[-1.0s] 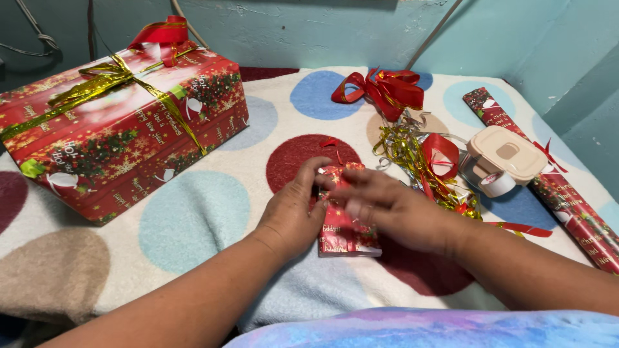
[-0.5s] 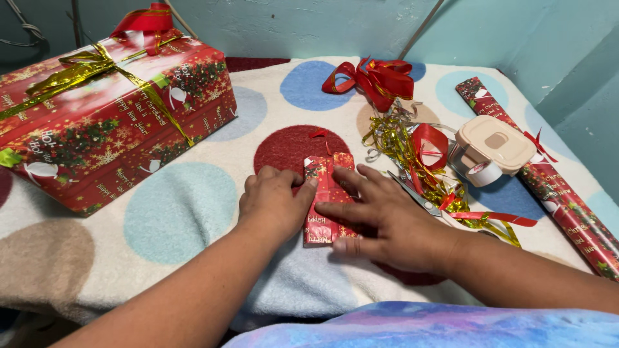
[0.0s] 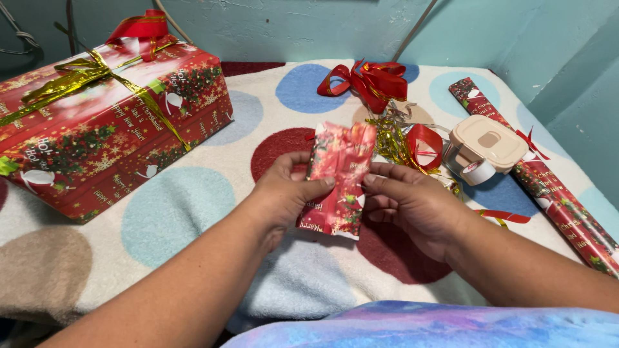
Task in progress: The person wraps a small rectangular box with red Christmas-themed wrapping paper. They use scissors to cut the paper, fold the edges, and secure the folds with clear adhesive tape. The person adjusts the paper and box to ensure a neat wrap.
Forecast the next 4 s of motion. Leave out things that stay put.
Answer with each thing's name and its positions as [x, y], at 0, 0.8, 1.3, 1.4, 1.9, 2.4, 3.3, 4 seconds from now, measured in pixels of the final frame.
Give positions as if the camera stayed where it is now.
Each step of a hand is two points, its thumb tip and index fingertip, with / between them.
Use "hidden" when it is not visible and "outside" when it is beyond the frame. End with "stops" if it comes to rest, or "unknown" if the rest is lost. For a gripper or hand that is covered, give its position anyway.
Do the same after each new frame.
small box wrapped in red Christmas paper: [337, 181] [347, 203] [345, 210] [344, 211] [344, 218] [344, 223] [333, 211] [339, 201]
left hand: [332, 180]/[317, 158] [329, 194]/[312, 163] [330, 183]/[323, 169] [326, 177]/[323, 161] [315, 172]/[321, 177] [320, 172]/[320, 181] [321, 183]/[294, 164] [301, 187]/[293, 184]
right hand: [363, 174]/[352, 168] [361, 201]/[363, 191] [363, 215]/[366, 177] [363, 216]/[366, 177] [363, 219]/[366, 177] [363, 223]/[364, 182] [360, 214]/[364, 180] [378, 190]/[379, 173]

